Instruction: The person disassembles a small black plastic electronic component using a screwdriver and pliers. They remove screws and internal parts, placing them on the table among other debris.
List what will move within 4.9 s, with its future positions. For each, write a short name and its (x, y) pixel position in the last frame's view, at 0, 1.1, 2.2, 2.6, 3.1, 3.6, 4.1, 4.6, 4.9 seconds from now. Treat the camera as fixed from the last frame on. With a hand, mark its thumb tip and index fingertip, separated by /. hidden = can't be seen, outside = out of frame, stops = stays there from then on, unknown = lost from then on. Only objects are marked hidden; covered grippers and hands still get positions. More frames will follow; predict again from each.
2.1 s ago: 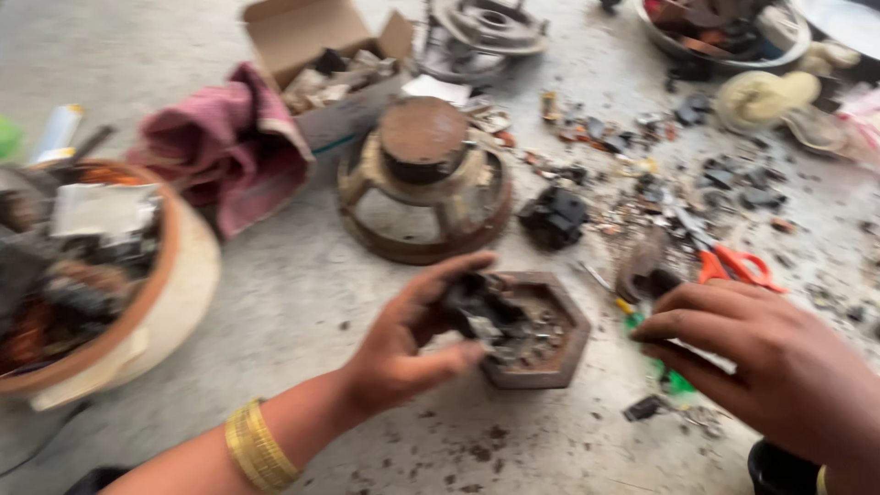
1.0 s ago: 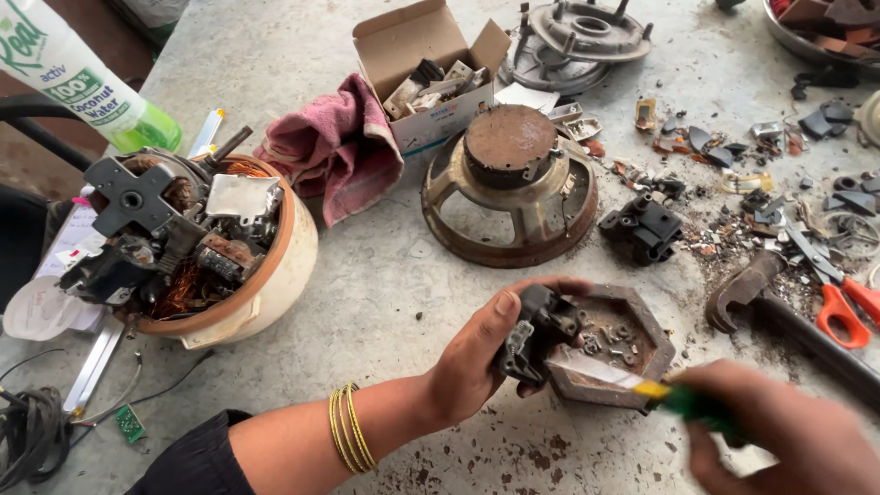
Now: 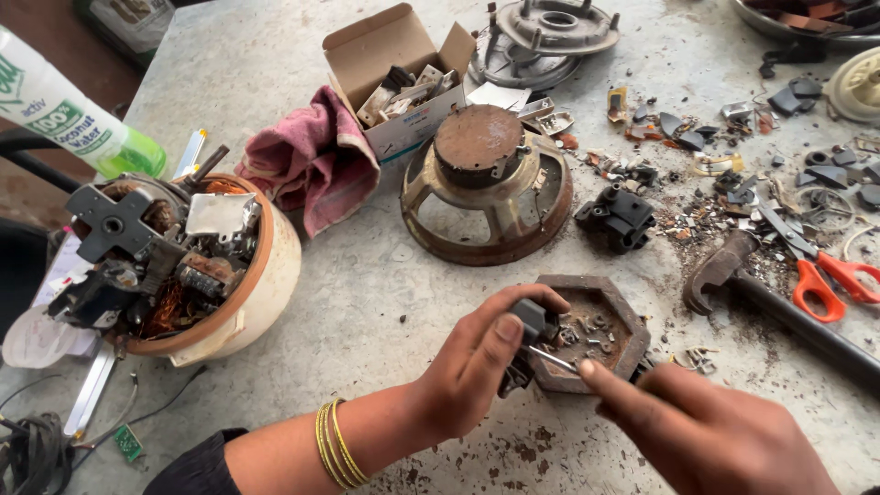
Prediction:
black plastic switch housing: (529, 338) (589, 315) (551, 326) (537, 322) (548, 309) (540, 299) (561, 330) (536, 328) (549, 324)
green-handled screwdriver: (626, 389) (706, 352) (618, 377) (632, 392) (648, 361) (631, 386) (616, 411) (655, 387) (638, 382)
left hand: (515, 318)/(560, 311) (602, 348)/(620, 262) (504, 257)/(592, 282) (498, 251)/(588, 285) (522, 276)/(580, 266) (518, 291)/(556, 256) (519, 277)/(583, 277) (505, 260)/(587, 291) (522, 271)/(595, 282)
right hand: (633, 428)/(596, 371) (705, 377)/(681, 323) (624, 408)/(600, 347) (641, 421)/(618, 353) (660, 394)/(626, 327) (639, 418)/(609, 362) (629, 440)/(599, 392) (664, 418)/(633, 359) (655, 416)/(628, 361)

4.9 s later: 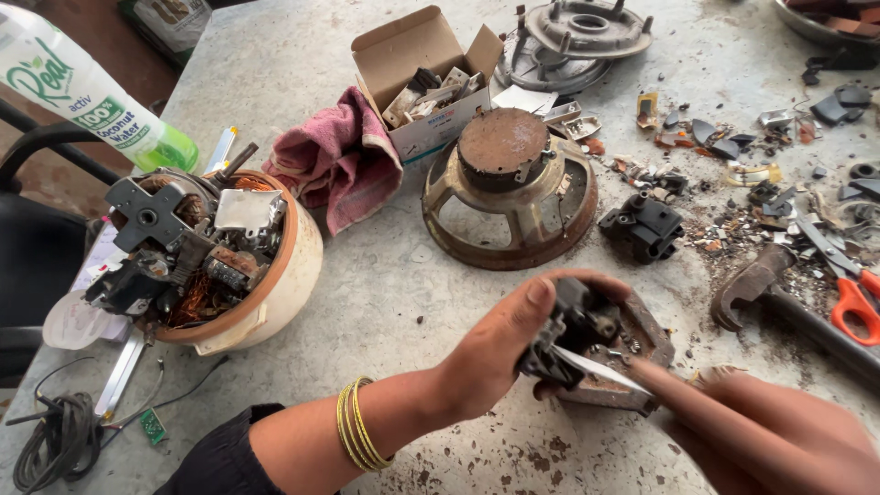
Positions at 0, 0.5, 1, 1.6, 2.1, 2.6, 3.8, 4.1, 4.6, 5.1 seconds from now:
black plastic switch housing: (569, 330) (566, 280) (554, 298) (570, 321) (566, 340) (562, 336) (540, 265) (538, 297) (558, 321) (540, 305)
green-handled screwdriver: (660, 395) (713, 333) (692, 375) (655, 375) (648, 407) (633, 379) (693, 359) (638, 384) (617, 404) (635, 404)
left hand: (543, 275)/(618, 290) (563, 320)/(574, 220) (528, 263)/(596, 250) (564, 329)/(594, 284) (582, 351)/(597, 317) (543, 288)/(584, 295) (523, 244)/(571, 232) (514, 245)/(583, 258) (532, 268)/(600, 286) (558, 325)/(554, 259)
right hand: (676, 431)/(649, 373) (706, 361)/(699, 295) (689, 407)/(686, 350) (673, 421)/(634, 360) (648, 438)/(613, 369) (626, 406)/(599, 345) (689, 392)/(681, 323) (657, 432)/(624, 356) (634, 449)/(601, 383) (657, 447)/(604, 384)

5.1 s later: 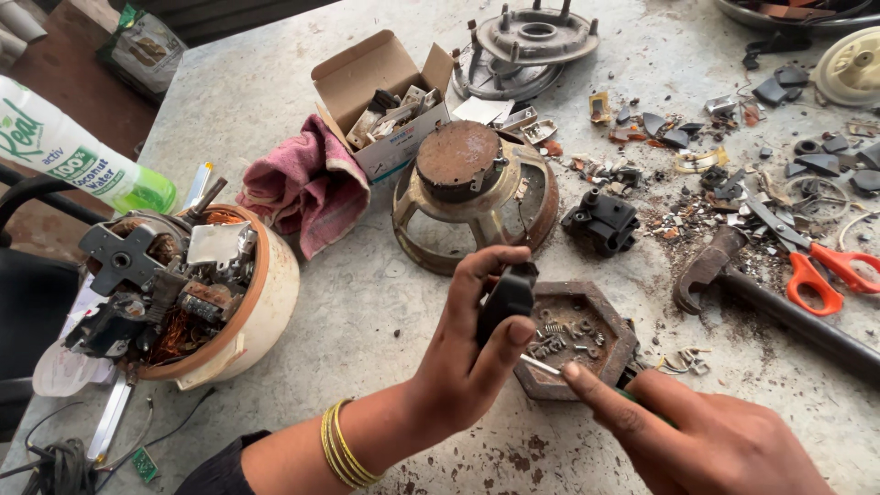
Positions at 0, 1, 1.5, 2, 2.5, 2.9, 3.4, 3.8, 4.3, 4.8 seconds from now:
black plastic switch housing: (506, 305) (518, 357) (516, 341) (513, 325) (517, 327) (542, 331) (566, 323) (519, 288) (537, 294) (533, 287)
green-handled screwdriver: (616, 393) (656, 396) (669, 375) (655, 370) (652, 372) (735, 299) (714, 303) stops
left hand: (522, 323)/(517, 259) (512, 291)/(573, 336) (503, 292)/(555, 303) (489, 292)/(532, 283) (498, 298)/(546, 287) (559, 382)/(552, 272) (561, 366)/(565, 282) (466, 253)/(537, 251) (540, 332)/(550, 259) (533, 310)/(538, 234)
right hand: (642, 433)/(583, 376) (648, 424)/(625, 360) (664, 403)/(656, 364) (651, 390)/(644, 348) (649, 394)/(634, 355) (719, 315)/(718, 279) (725, 309)/(726, 264) (691, 325)/(668, 280) (673, 348)/(655, 284) (671, 343)/(652, 284)

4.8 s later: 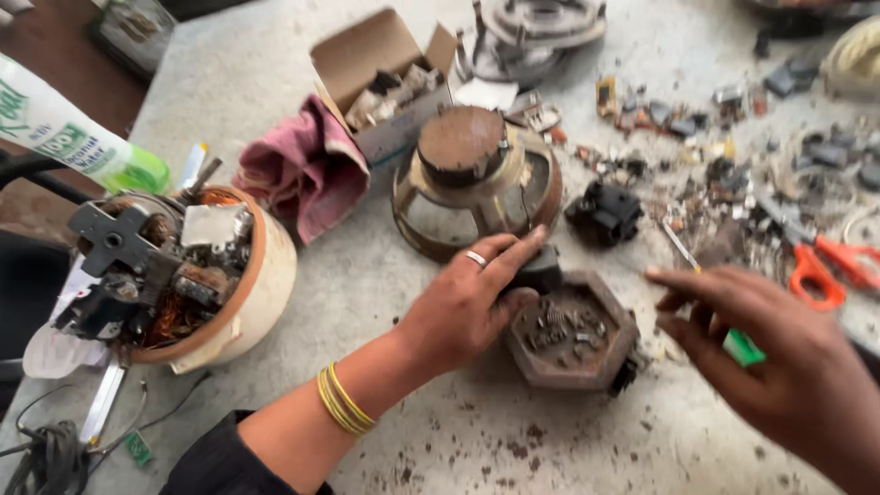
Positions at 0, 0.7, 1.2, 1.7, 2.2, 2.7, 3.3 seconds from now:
black plastic switch housing: (533, 272) (531, 278) (533, 266) (560, 314) (534, 277) (518, 255) (444, 198)
left hand: (533, 296)/(539, 219) (490, 251)/(544, 263) (499, 248)/(536, 243) (525, 282)/(573, 297) (523, 285)/(537, 263) (540, 295)/(525, 228) (425, 196)/(436, 165)
right hand: (669, 331)/(653, 271) (597, 369)/(561, 323) (607, 353)/(598, 319) (627, 370)/(610, 333) (643, 383)/(610, 346) (639, 368)/(608, 338) (476, 137)/(475, 122)

